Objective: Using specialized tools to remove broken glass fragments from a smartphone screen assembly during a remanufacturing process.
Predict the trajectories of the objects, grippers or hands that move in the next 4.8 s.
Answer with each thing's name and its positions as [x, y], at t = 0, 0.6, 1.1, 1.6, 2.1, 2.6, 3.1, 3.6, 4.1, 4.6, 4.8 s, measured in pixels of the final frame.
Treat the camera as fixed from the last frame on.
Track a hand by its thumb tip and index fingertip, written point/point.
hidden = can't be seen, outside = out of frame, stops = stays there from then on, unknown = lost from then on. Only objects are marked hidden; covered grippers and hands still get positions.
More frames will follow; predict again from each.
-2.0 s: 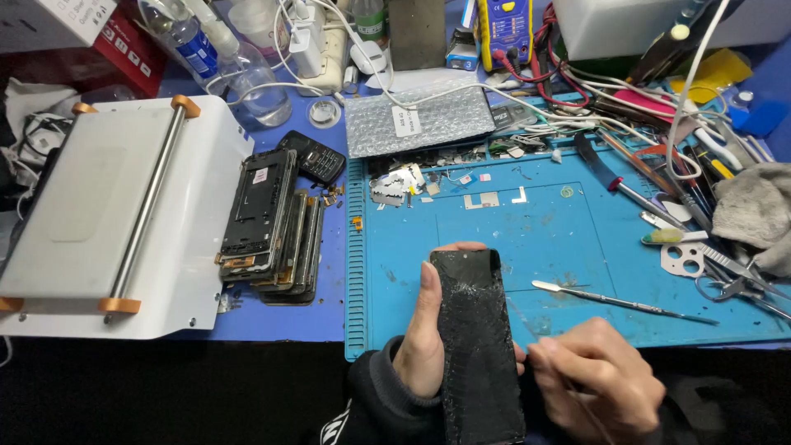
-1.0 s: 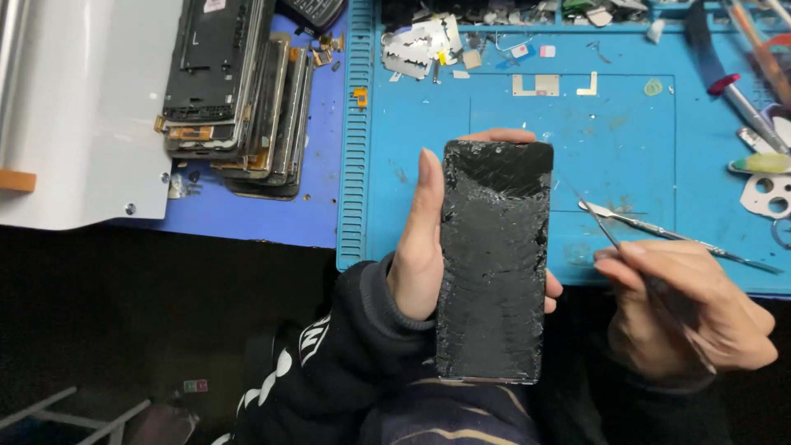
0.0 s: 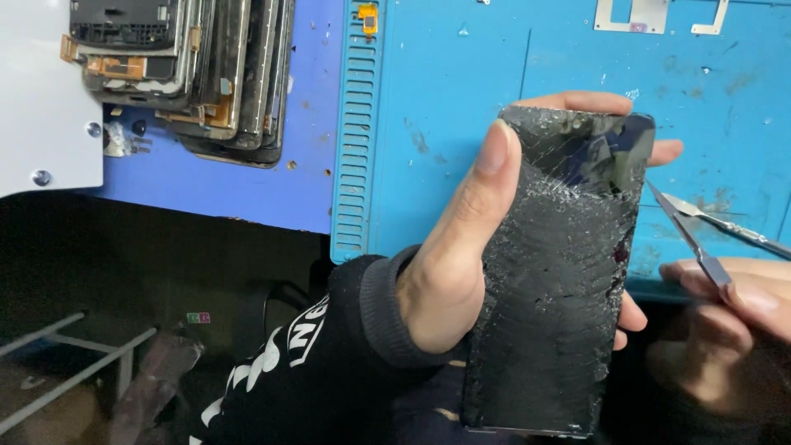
cracked black smartphone screen: [556, 272] [561, 280] [564, 274] [564, 270] [568, 269] [569, 284] [564, 285] [565, 284] [560, 284] [568, 281] [559, 284]
metal scalpel: [724, 287] [687, 318] [693, 314] [688, 314] [686, 308] [684, 312] [675, 307] [681, 301] [675, 321] [672, 326] [680, 321]
left hand: [478, 93]/[595, 132] [490, 110]/[596, 151] [495, 126]/[599, 147] [505, 123]/[597, 137] [514, 127]/[599, 129] [513, 137]/[615, 125] [511, 119]/[631, 122] [516, 116]/[621, 130] [529, 128]/[631, 129] [552, 123]/[635, 124] [554, 120]/[649, 121]
right hand: [742, 333]/[734, 285] [684, 346]/[707, 314] [670, 318]/[680, 301] [635, 295]/[628, 311] [644, 275]/[642, 283] [655, 284]/[628, 276] [633, 308]/[641, 307] [639, 289]/[671, 278] [623, 310]/[667, 302] [626, 289]/[666, 302] [644, 305]/[686, 290]

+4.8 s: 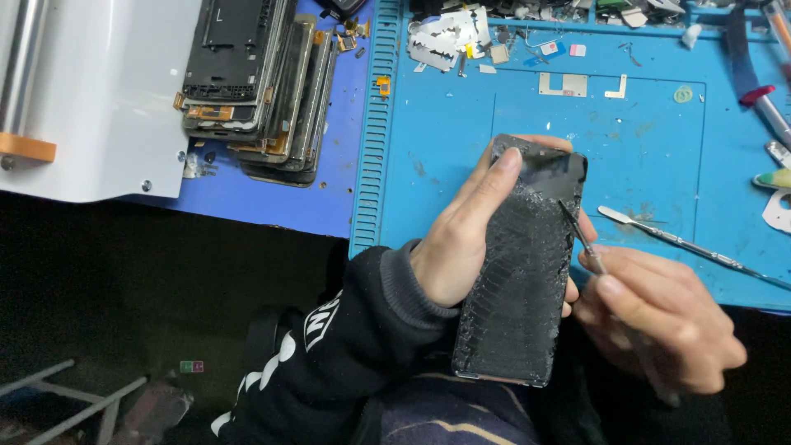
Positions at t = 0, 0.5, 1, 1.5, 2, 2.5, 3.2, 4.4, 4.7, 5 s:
cracked black smartphone screen: [522, 262] [534, 270] [519, 258] [533, 257] [543, 257] [535, 258] [535, 259] [548, 279] [535, 288] [538, 269]
metal scalpel: [615, 298] [698, 292] [679, 308] [632, 293] [627, 291] [614, 293] [621, 290] [638, 320] [622, 315] [635, 304]
left hand: [505, 147]/[565, 150] [552, 171]/[595, 164] [485, 131]/[566, 143] [504, 147]/[561, 148] [527, 157]/[564, 164] [509, 147]/[561, 149] [511, 146]/[567, 142] [519, 160]/[572, 143] [507, 170]/[557, 158] [515, 160]/[562, 143]
right hand: [591, 292]/[614, 271] [646, 260]/[647, 267] [655, 280]/[668, 279] [607, 268]/[607, 268] [610, 264]/[637, 265] [584, 268]/[618, 271] [597, 265]/[631, 265] [602, 277]/[638, 278] [592, 279]/[626, 282] [605, 263]/[639, 269]

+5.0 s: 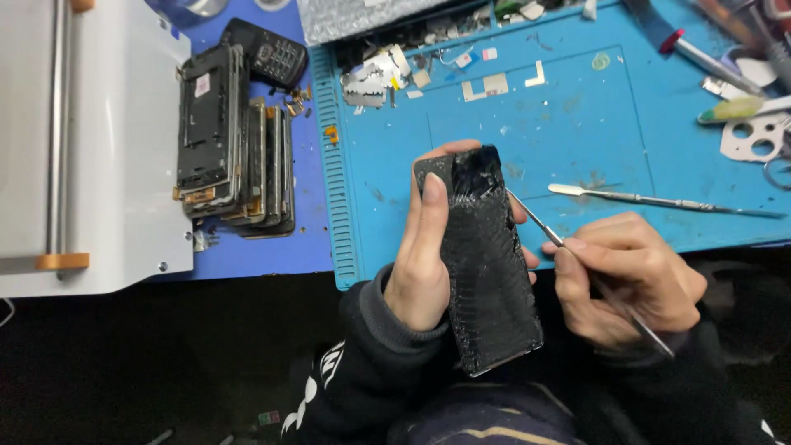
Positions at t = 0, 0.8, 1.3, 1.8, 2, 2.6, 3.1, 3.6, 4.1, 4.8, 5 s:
cracked black smartphone screen: [480, 260] [484, 251] [483, 252] [481, 256] [477, 259] [469, 256] [456, 251] [455, 253] [447, 255] stops
metal scalpel: [590, 272] [588, 270] [583, 268] [555, 276] [549, 275] [600, 283] [560, 275] [553, 274] [621, 257] [571, 281] [548, 282]
left hand: [422, 174]/[475, 146] [437, 171]/[480, 144] [434, 171]/[479, 146] [432, 175]/[477, 156] [420, 169]/[477, 157] [401, 174]/[465, 146] [376, 167]/[450, 147] [378, 167]/[451, 159] [379, 171]/[454, 162] [372, 176]/[453, 159] [386, 182]/[451, 177]
right hand: [556, 240]/[580, 238] [560, 237]/[588, 238] [552, 244]/[579, 243] [522, 248]/[545, 252] [527, 265]/[533, 249] [567, 255]/[592, 253] [526, 266]/[534, 236] [515, 279]/[502, 205] [632, 274]/[605, 192] [543, 278]/[550, 243] [528, 286]/[521, 252]

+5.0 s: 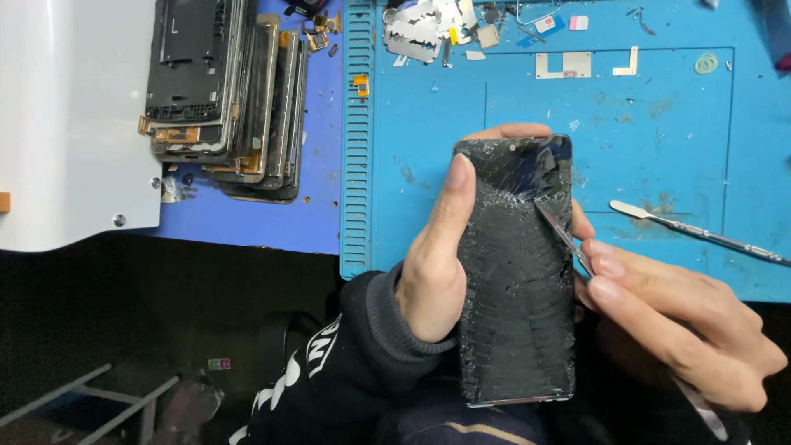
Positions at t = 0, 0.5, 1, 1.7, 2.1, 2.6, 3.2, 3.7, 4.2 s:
cracked black smartphone screen: [517, 269] [520, 270] [520, 270] [516, 266] [516, 276] [529, 293] [535, 261] [555, 259] [554, 257]
metal scalpel: [628, 311] [609, 309] [616, 308] [643, 300] [750, 250] [780, 183] [742, 169] [743, 163] [738, 162]
left hand: [454, 155]/[536, 160] [459, 162]/[531, 162] [463, 161]/[536, 160] [456, 142]/[538, 152] [454, 141]/[545, 152] [447, 157]/[556, 140] [454, 139]/[548, 106] [483, 146]/[566, 107] [482, 145]/[564, 116]
right hand: [593, 305]/[604, 270] [597, 311]/[582, 276] [606, 302]/[593, 268] [606, 290]/[608, 266] [749, 251]/[746, 248] [778, 171]/[761, 165] [728, 149]/[745, 138] [718, 145]/[727, 150] [721, 144]/[725, 150]

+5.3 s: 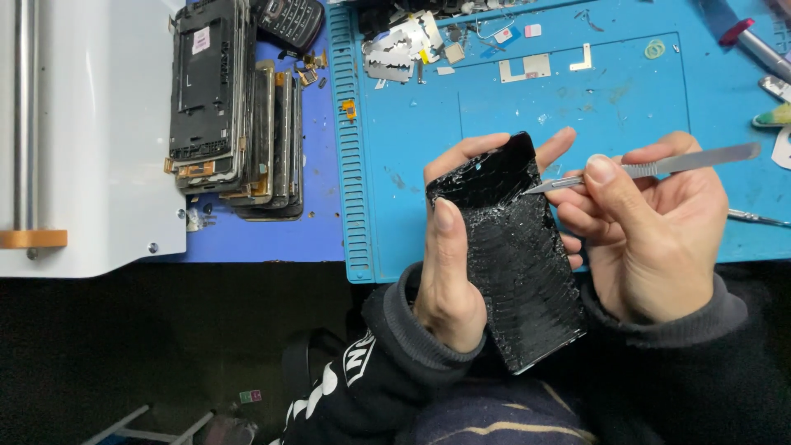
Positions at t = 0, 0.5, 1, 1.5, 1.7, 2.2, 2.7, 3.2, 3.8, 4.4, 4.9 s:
cracked black smartphone screen: [509, 253] [507, 256] [507, 257] [507, 260] [506, 262] [506, 266] [513, 264] [515, 263] [516, 271] [506, 281] [504, 284]
metal scalpel: [638, 171] [642, 179] [646, 182] [644, 176] [647, 178] [651, 182] [650, 183] [654, 180] [662, 181] [665, 171] [667, 166]
left hand: [435, 199]/[498, 149] [435, 200]/[494, 152] [437, 201]/[497, 164] [424, 196]/[492, 159] [417, 193]/[492, 146] [426, 187]/[498, 160] [430, 200]/[498, 157] [434, 201]/[495, 147] [439, 192]/[511, 148] [454, 172]/[526, 157] [463, 175]/[535, 157]
right hand: [608, 160]/[634, 155] [617, 164]/[644, 165] [623, 167]/[653, 161] [613, 165]/[641, 156] [612, 165]/[638, 170] [614, 165]/[637, 174] [622, 167]/[652, 170] [627, 165]/[653, 169] [628, 165]/[659, 167] [626, 158]/[656, 155] [623, 163]/[653, 152]

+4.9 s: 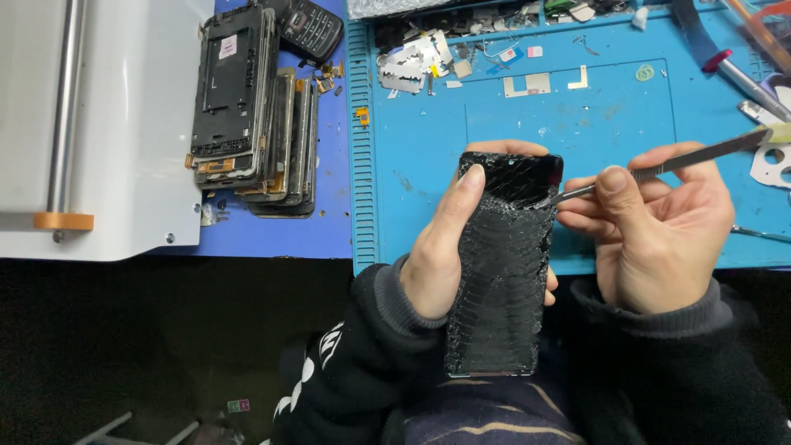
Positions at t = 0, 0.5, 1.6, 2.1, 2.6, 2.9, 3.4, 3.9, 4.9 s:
cracked black smartphone screen: [503, 266] [513, 267] [501, 254] [513, 258] [514, 265] [508, 270] [512, 272] [516, 279] [505, 278]
metal scalpel: [650, 171] [647, 174] [680, 180] [662, 176] [654, 179] [650, 177] [643, 178] [660, 178] [741, 194]
left hand: [470, 165]/[533, 156] [477, 175]/[537, 156] [429, 176]/[492, 140] [456, 185]/[514, 158] [467, 177]/[532, 156] [477, 174]/[542, 165] [479, 178]/[544, 165] [476, 174]/[539, 157] [453, 171]/[528, 158]
right hand: [611, 167]/[639, 160] [615, 165]/[639, 160] [656, 160]/[687, 156] [621, 168]/[658, 166] [622, 162]/[653, 162] [609, 167]/[636, 167] [600, 172]/[621, 166] [609, 182]/[640, 163] [704, 186]/[726, 181]

